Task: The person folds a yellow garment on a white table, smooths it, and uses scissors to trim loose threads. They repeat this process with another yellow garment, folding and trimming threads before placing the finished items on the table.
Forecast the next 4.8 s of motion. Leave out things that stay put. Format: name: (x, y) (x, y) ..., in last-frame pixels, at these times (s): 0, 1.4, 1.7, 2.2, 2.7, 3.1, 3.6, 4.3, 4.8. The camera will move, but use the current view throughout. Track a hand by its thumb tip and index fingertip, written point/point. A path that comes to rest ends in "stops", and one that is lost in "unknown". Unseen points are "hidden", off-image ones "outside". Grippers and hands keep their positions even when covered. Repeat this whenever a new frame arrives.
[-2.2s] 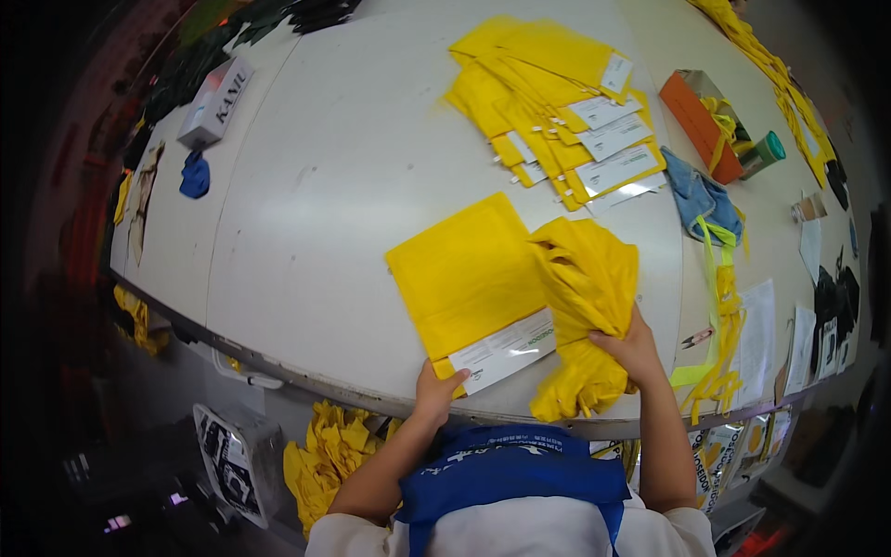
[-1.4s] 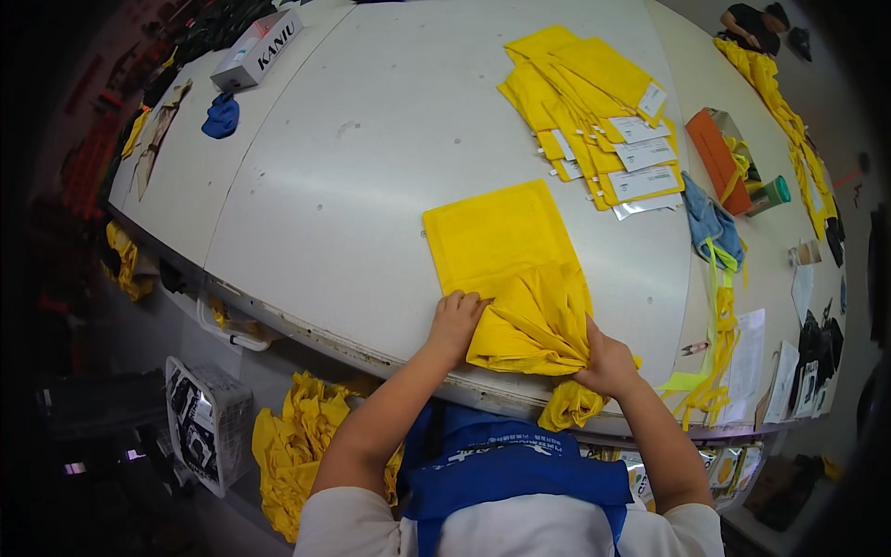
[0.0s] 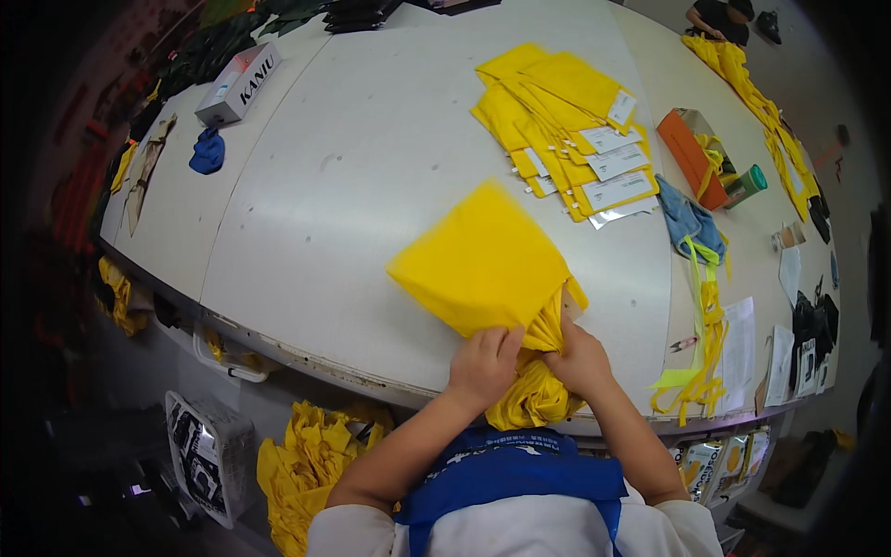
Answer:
yellow garment: (537, 365) (544, 350) (535, 366) (521, 374) (525, 386) (525, 390) (526, 392) (527, 395) (521, 390)
yellow pouch with white label: (484, 265) (560, 270) (542, 286) (520, 290) (523, 302) (517, 303) (514, 294) (527, 312) (521, 301)
left hand: (509, 350)/(520, 327) (512, 373)/(517, 358) (491, 347)/(511, 347) (515, 366)/(525, 340) (510, 375)/(502, 346) (517, 373)/(516, 359) (554, 349)/(561, 341) (505, 380)/(476, 345) (505, 378)/(484, 342)
right hand: (548, 356)/(560, 304) (568, 308)/(572, 293) (562, 319)/(567, 302) (531, 339)/(530, 313) (519, 333)/(521, 302) unknown

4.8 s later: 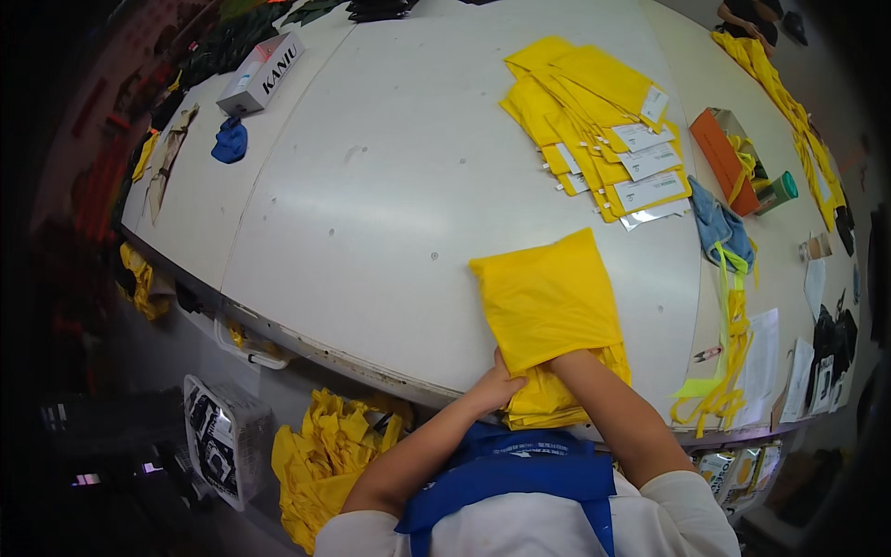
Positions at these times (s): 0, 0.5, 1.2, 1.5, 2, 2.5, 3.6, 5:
yellow garment: (542, 393) (540, 386) (552, 383) (548, 382) (543, 379) (537, 375) (585, 379) (591, 387)
yellow pouch with white label: (547, 302) (544, 298) (552, 298) (554, 294) (570, 301) (572, 294) (614, 413) (620, 416)
left hand: (526, 380)/(508, 342) (523, 397)/(512, 348) (529, 390)/(508, 350) (567, 360)/(580, 349) (589, 363)/(594, 344) (510, 369)/(506, 331) (563, 370)/(556, 359) (557, 380)/(561, 377)

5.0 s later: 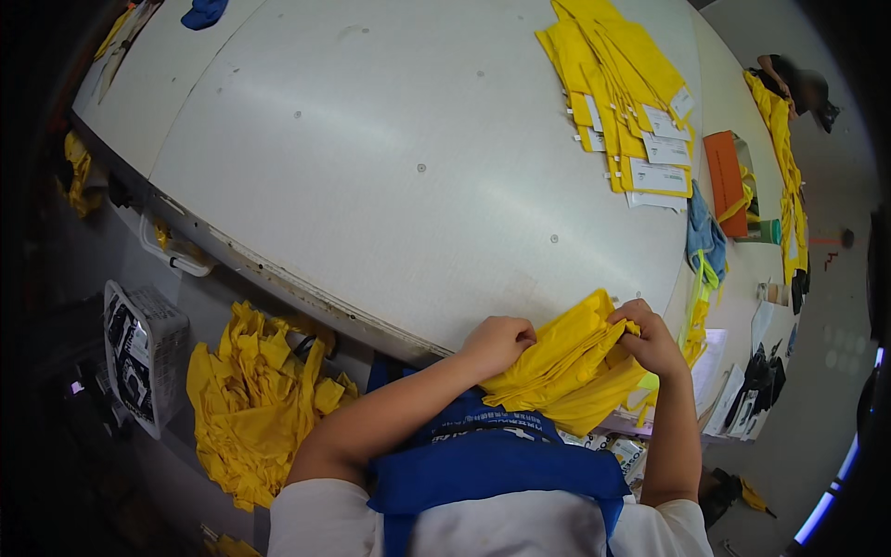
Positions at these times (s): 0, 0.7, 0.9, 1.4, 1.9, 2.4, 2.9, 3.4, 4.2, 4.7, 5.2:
yellow garment: (565, 359) (571, 366) (568, 365) (555, 361) (541, 362) (538, 349) (530, 348) (531, 347) (510, 338) (498, 320) (521, 312)
yellow pouch with white label: (592, 397) (593, 401) (595, 400) (590, 397) (584, 390) (582, 380) (576, 372) (578, 373) (587, 333) (569, 327) (587, 324)
left hand: (529, 343)/(531, 340) (556, 354)/(563, 349) (545, 353)/(545, 344) (540, 331)/(542, 323) (552, 304)/(552, 307) (539, 307)/(536, 298) (521, 299)/(523, 291) (529, 303)/(533, 294) (494, 304)/(490, 308) (481, 282)/(475, 281) (477, 313)/(471, 309)
right hand: (623, 341)/(611, 322) (603, 343)/(597, 331) (598, 342)/(593, 328) (585, 332)/(593, 311) (560, 331)/(568, 319) (577, 316)/(574, 298) (549, 309)/(558, 278) (560, 302)/(566, 282) (523, 355)/(535, 316) (488, 398)/(508, 347) (511, 356)/(527, 325)

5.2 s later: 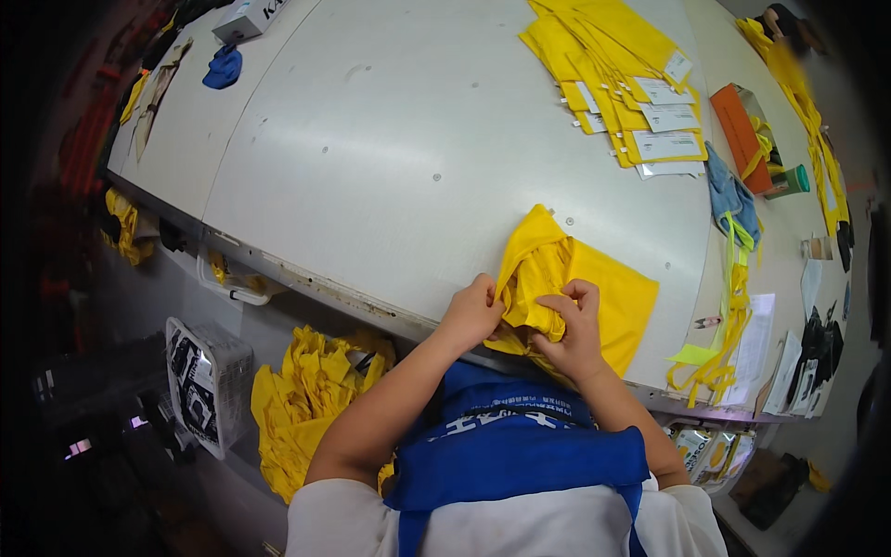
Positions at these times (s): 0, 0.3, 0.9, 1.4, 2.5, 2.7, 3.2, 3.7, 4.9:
yellow garment: (537, 290) (537, 284) (546, 283) (577, 312) (571, 317) (570, 319) (571, 317) (570, 318) (554, 324)
small pink thread scissors: (707, 322) (707, 322) (707, 322) (707, 322) (604, 354) (575, 360) (569, 346) (577, 327) (556, 377)
left hand: (504, 299)/(498, 296) (502, 302)/(498, 293) (509, 308)/(508, 307) (551, 302)/(555, 287) (555, 341)/(555, 341) (557, 340)/(556, 342) (558, 343)/(558, 344) (557, 346)/(555, 346) (531, 367)/(529, 362)
right hand: (535, 334)/(543, 301) (535, 326)/(543, 297) (550, 320)/(556, 296) (601, 303)/(587, 283) (586, 377)/(594, 354) (587, 367)/(592, 347) (589, 363)/(593, 351) (593, 343)/(597, 322) (565, 397)/(564, 369)

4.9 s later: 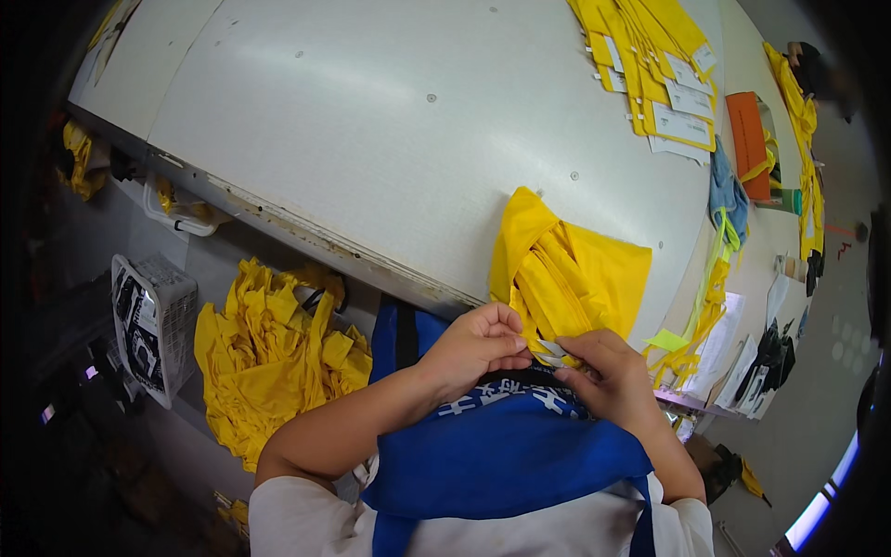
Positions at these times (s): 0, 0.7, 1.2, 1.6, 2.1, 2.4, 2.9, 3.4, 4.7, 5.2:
yellow garment: (554, 290) (559, 283) (565, 281) (574, 274) (574, 284) (576, 281) (574, 280) (563, 289) (598, 252) (583, 248)
yellow pouch with white label: (604, 276) (606, 276) (607, 272) (610, 268) (608, 267) (610, 269) (610, 268) (612, 266) (638, 257) (637, 260)
small pink thread scissors: (560, 355) (575, 350) (605, 327) (571, 344) (623, 343) (597, 347) (601, 343) (694, 300) stops
left hand: (523, 337)/(520, 330) (526, 337)/(536, 326) (548, 319)/(545, 320) (553, 322)/(553, 325) (553, 322)/(556, 325) (553, 322)/(560, 327) (547, 323)/(555, 329) (520, 288)/(521, 270) (552, 277)/(557, 257) (542, 269)/(537, 257)
right hand: (562, 377)/(566, 346) (562, 361)/(570, 337) (584, 333)/(595, 318) (577, 343)/(576, 331) (595, 359)/(608, 332) (592, 366)/(608, 348) (605, 340)/(617, 327) (609, 331)/(632, 274) (597, 294)/(620, 259) (581, 297)/(591, 261)

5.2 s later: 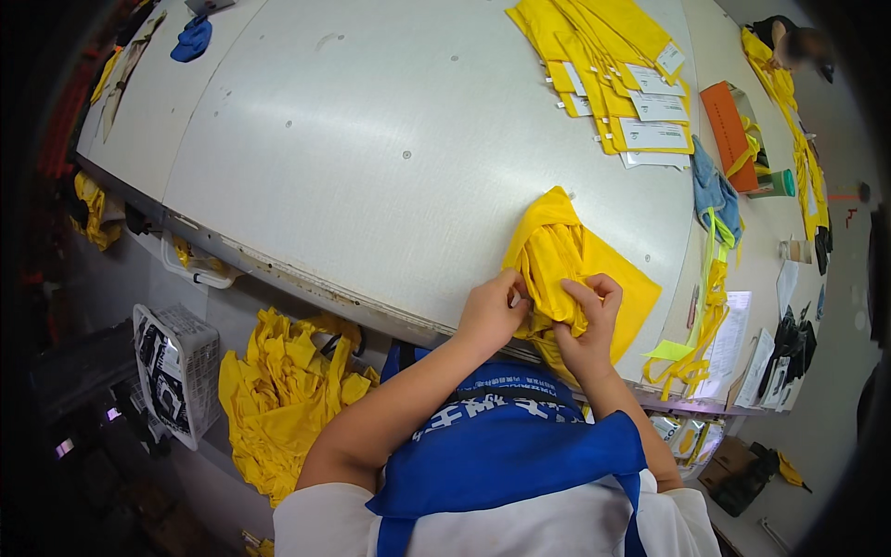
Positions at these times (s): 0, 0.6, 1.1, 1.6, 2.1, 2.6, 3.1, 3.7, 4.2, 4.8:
yellow garment: (555, 276) (563, 266) (564, 274) (559, 267) (540, 265) (526, 252) (524, 236) hidden hidden hidden
yellow pouch with white label: (613, 278) (611, 287) (606, 282) (601, 267) (588, 253) (574, 256) (562, 250) (544, 290) (550, 306) (560, 289)
left hand: (523, 299)/(518, 290) (522, 282)/(522, 276) (520, 297)/(511, 279) (521, 300)/(517, 281) (512, 287)/(501, 269) (501, 292)/(491, 272) (493, 295)/(486, 268) (496, 250)/(488, 238) (525, 279)/(521, 274) (490, 302)/(480, 285)
right hand: (561, 322)/(563, 287) (536, 337)/(539, 303) (505, 333)/(513, 304) (494, 335)/(496, 314) (543, 324)/(559, 267) (512, 316)/(505, 279) (499, 298)/(497, 277) (520, 251)/(535, 208) (517, 263)/(538, 224) (499, 326)/(510, 287)

